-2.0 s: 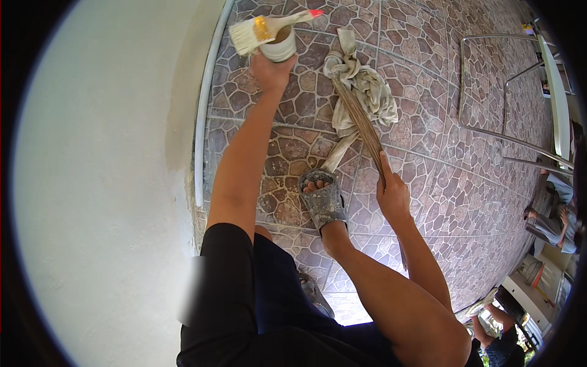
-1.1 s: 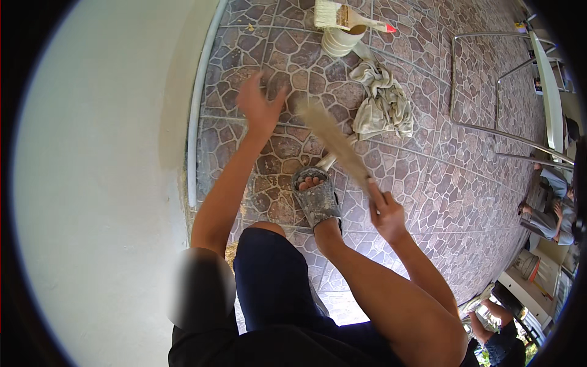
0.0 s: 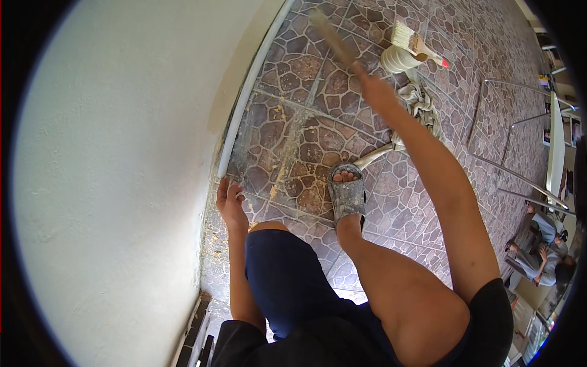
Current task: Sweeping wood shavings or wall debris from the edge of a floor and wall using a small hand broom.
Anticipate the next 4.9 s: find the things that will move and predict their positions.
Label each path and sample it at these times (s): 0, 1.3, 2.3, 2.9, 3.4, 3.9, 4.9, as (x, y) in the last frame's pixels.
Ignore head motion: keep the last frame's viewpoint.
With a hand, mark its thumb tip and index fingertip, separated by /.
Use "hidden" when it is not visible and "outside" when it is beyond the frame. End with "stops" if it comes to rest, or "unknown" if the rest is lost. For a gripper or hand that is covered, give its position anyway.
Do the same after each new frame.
brown stick hand broom: (362, 75) (381, 60) (336, 93) (349, 75) (367, 117) (317, 129) (362, 172)
long white plastic pipe: (254, 69) (248, 82) (243, 86) (247, 83) (243, 91) stops
left hand: (236, 184)/(228, 178) (225, 190)/(219, 181) (225, 191)/(220, 186) (226, 188)/(218, 182) (227, 189)/(221, 185) (223, 189)/(218, 186) (209, 183)/(214, 184)
right hand: (364, 91)/(355, 68) (370, 57)/(355, 35) (338, 97)/(313, 75) (350, 79)/(342, 58) (384, 134)/(367, 110) (323, 140)/(305, 116) (386, 186)/(365, 165)

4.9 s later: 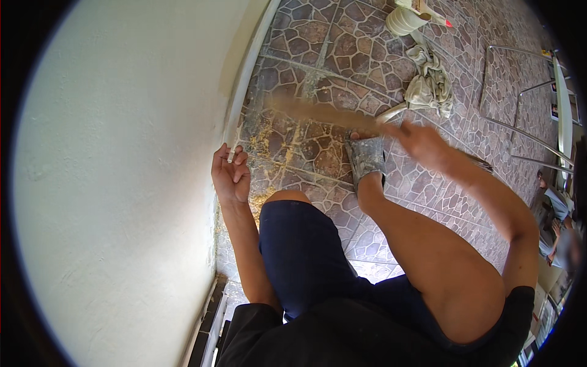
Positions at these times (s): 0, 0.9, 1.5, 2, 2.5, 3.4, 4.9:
brown stick hand broom: (381, 127) (369, 113) (338, 158) (336, 116) (377, 141) (341, 149) (394, 57)
long white plastic pipe: (254, 50) (253, 57) (253, 58) (253, 59) (254, 62) (249, 71) (262, 42)
right hand: (406, 142)/(383, 119) (384, 129)/(366, 105) (347, 167)/(327, 152) (345, 125)/(327, 105) (391, 155)/(369, 136) (349, 158)/(330, 144) (388, 61)/(391, 31)

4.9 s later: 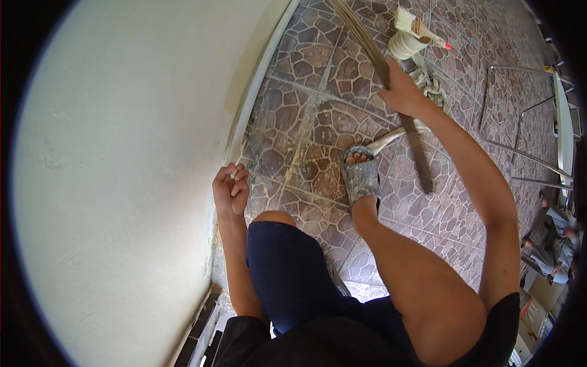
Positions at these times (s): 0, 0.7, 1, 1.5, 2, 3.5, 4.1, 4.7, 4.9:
brown stick hand broom: (389, 81) (350, 6) (354, 9) (372, 27) (348, 69) (336, 103) (369, 91) (360, 157) (374, 113)
long white plastic pipe: (263, 64) (257, 62) (263, 57) (265, 57) (260, 63) (263, 73) (263, 76) (260, 81) (259, 81)
left hand: (231, 168)/(230, 168) (226, 177)/(225, 168) (231, 174)/(229, 166) (234, 170)/(230, 166) (234, 172)/(228, 171) (253, 182)/(245, 172) (251, 176)/(244, 169) (248, 173)/(241, 166) (249, 172)/(242, 165)
right hand: (383, 85)/(386, 55) (350, 14)/(353, 11) (352, 12)/outside (369, 34)/(368, 13) (362, 83)/(341, 61) (348, 116)/(325, 94) (387, 112)/(364, 84) (397, 174)/(363, 155) (396, 136)/(370, 113)

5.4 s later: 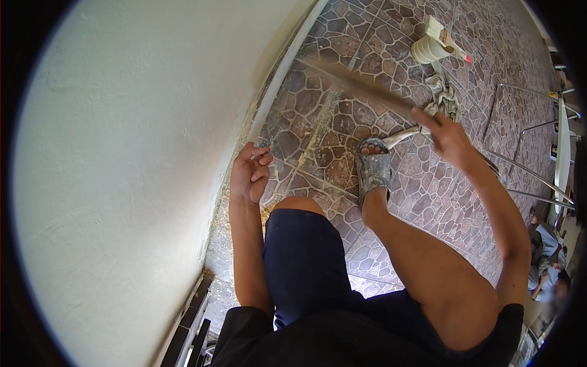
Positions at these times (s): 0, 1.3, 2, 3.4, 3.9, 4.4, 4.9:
brown stick hand broom: (410, 111) (332, 143) (397, 99) (370, 134) (367, 187) (347, 190) (335, 183)
left hand: (260, 150)/(254, 148) (257, 148)/(255, 146) (260, 146)/(260, 146) (277, 149)/(263, 140) (268, 144)/(264, 147) (272, 147)/(261, 147) (276, 144)/(266, 146)
right hand: (437, 135)/(416, 109) (343, 155)/(326, 131) (405, 125)/(391, 92) (389, 161)/(370, 130) (389, 202)/(360, 188) (354, 202)/(325, 186) (349, 188)/(325, 165)

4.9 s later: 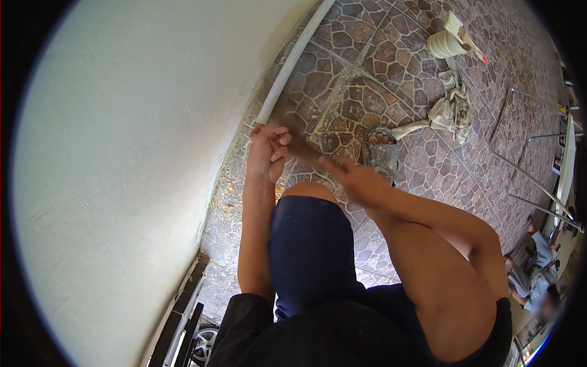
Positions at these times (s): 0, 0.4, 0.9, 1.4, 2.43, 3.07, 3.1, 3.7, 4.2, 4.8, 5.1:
brown stick hand broom: (339, 171) (394, 138) (382, 164) (356, 188) (429, 76) (428, 81) (425, 73) (383, 41) (418, 25) (424, 34) (386, 75)
long white plastic pipe: (295, 51) (294, 52) (294, 50) (291, 51) (304, 30) (312, 17) (310, 17) (302, 20) (311, 18) (307, 22) (305, 26)
left hand: (280, 127)/(269, 128) (275, 128)/(276, 130) (274, 128)/(265, 129) (269, 127)/(264, 129) (272, 119)/(274, 118) (277, 121)/(270, 116) (277, 120)/(269, 115) (265, 137)/(246, 117) (273, 131)/(253, 111) (271, 124)/(264, 118) (255, 129)/(249, 125)
right hand: (353, 177)/(330, 152) (404, 166)/(385, 137) (398, 185)/(374, 157) (365, 196)/(336, 181) (428, 94)/(422, 67) (423, 100)/(433, 72) (420, 90)/(431, 65) (383, 56)/(383, 37) (416, 32)/(420, 13) (424, 46)/(422, 21) (396, 95)/(376, 63)

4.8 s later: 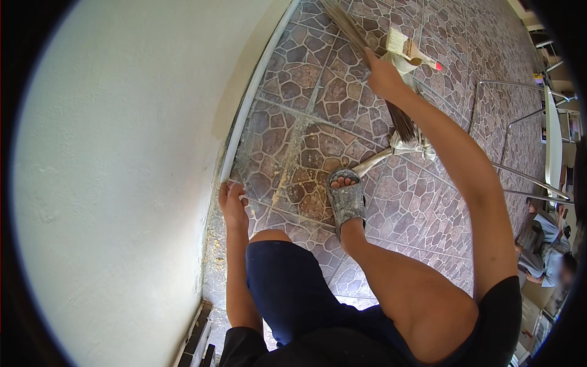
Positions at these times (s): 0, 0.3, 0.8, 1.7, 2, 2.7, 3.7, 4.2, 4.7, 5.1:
brown stick hand broom: (371, 61) (339, 116) (385, 104) (324, 211) (350, 198) (414, 169) (369, 213) (354, 239) (348, 231) (389, 157)
long white plastic pipe: (256, 79) (250, 88) (252, 88) (248, 93) (243, 97) (258, 91) (247, 90) (246, 97) (246, 87) (250, 90)
left hand: (240, 185)/(234, 180) (225, 196)/(220, 192) (227, 194)/(225, 187) (225, 195)/(223, 191) (224, 196)/(221, 194) (231, 178)/(234, 182) (223, 177)/(223, 185) (223, 177)/(222, 185) (221, 177)/(222, 184) (231, 178)/(229, 189)
right hand: (373, 74)/(366, 47) (352, 132)/(326, 106) (399, 128)/(385, 98) (339, 222)/(314, 210) (387, 210)/(355, 197) (431, 194)/(415, 170) (408, 224)/(378, 216) (382, 239)/(349, 237) (375, 236)/(347, 231) (396, 175)/(390, 147)

